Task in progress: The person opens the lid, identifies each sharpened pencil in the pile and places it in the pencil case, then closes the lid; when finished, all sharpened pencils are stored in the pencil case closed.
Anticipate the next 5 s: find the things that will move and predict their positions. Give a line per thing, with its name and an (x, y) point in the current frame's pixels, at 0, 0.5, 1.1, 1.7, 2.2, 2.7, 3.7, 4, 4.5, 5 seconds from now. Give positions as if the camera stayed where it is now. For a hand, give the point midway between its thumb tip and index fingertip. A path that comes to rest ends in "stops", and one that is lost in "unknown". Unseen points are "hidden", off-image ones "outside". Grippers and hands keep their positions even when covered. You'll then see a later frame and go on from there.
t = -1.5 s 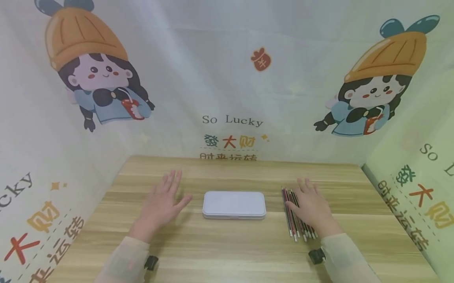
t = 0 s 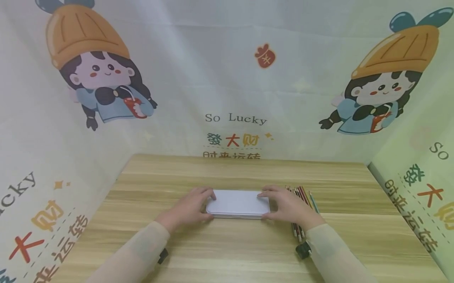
right hand: (253, 202) (253, 203) (253, 203) (253, 202) (254, 201) (253, 200) (254, 188) (256, 181) (257, 178) (257, 177)

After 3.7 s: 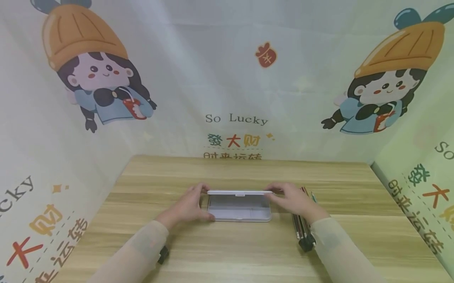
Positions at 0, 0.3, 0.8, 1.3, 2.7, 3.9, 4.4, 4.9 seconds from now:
white hinged pencil case: (240, 205) (240, 203) (239, 201) (240, 198) stops
right hand: (256, 189) (257, 182) (259, 179) (258, 178) (256, 174) (281, 183) (296, 186) (305, 198)

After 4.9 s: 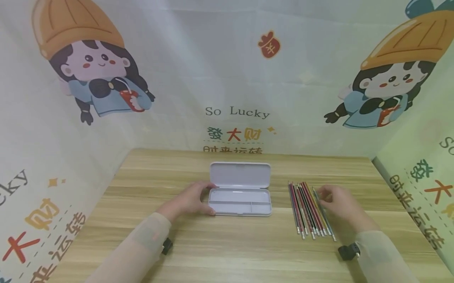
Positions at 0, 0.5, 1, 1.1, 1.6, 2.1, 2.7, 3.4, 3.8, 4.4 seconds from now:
teal pencil: (324, 213) (324, 214) (325, 213) (326, 214) (329, 214) (326, 210) (311, 205) (285, 198) (271, 197) (257, 196)
right hand: (306, 194) (307, 197) (306, 199) (306, 199) (308, 198) (305, 195) (291, 194) (268, 192) (257, 191) (243, 192)

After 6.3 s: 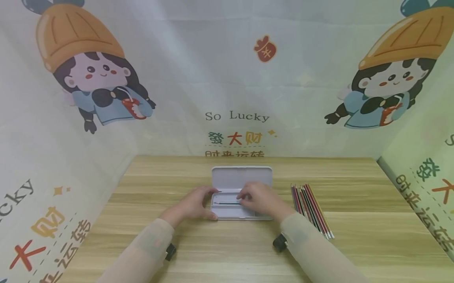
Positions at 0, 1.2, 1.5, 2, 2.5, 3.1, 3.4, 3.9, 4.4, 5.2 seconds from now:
right hand: (233, 197) (265, 198) (273, 197) (288, 195) (297, 200) (298, 199) (297, 199) (296, 200) (297, 199) (291, 199)

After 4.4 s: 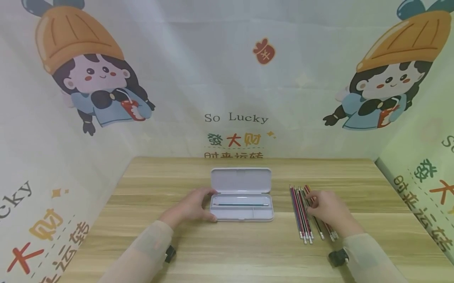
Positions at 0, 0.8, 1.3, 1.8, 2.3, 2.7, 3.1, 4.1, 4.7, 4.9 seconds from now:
dark striped pencil: (311, 213) (306, 213) (297, 211) (287, 211) (276, 207) (268, 205) (260, 202) (243, 202) (240, 203) (239, 203)
right hand: (296, 200) (290, 200) (281, 201) (271, 202) (262, 200) (255, 199) (248, 196) (233, 197) stops

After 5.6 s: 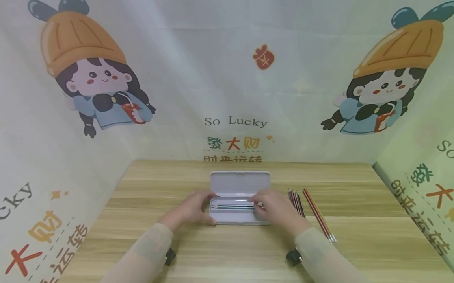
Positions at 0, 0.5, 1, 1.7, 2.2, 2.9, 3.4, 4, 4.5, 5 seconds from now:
right hand: (245, 199) (260, 198) (273, 202) (289, 205) (292, 206) (293, 205) (294, 204) (294, 204) (294, 203) (287, 203)

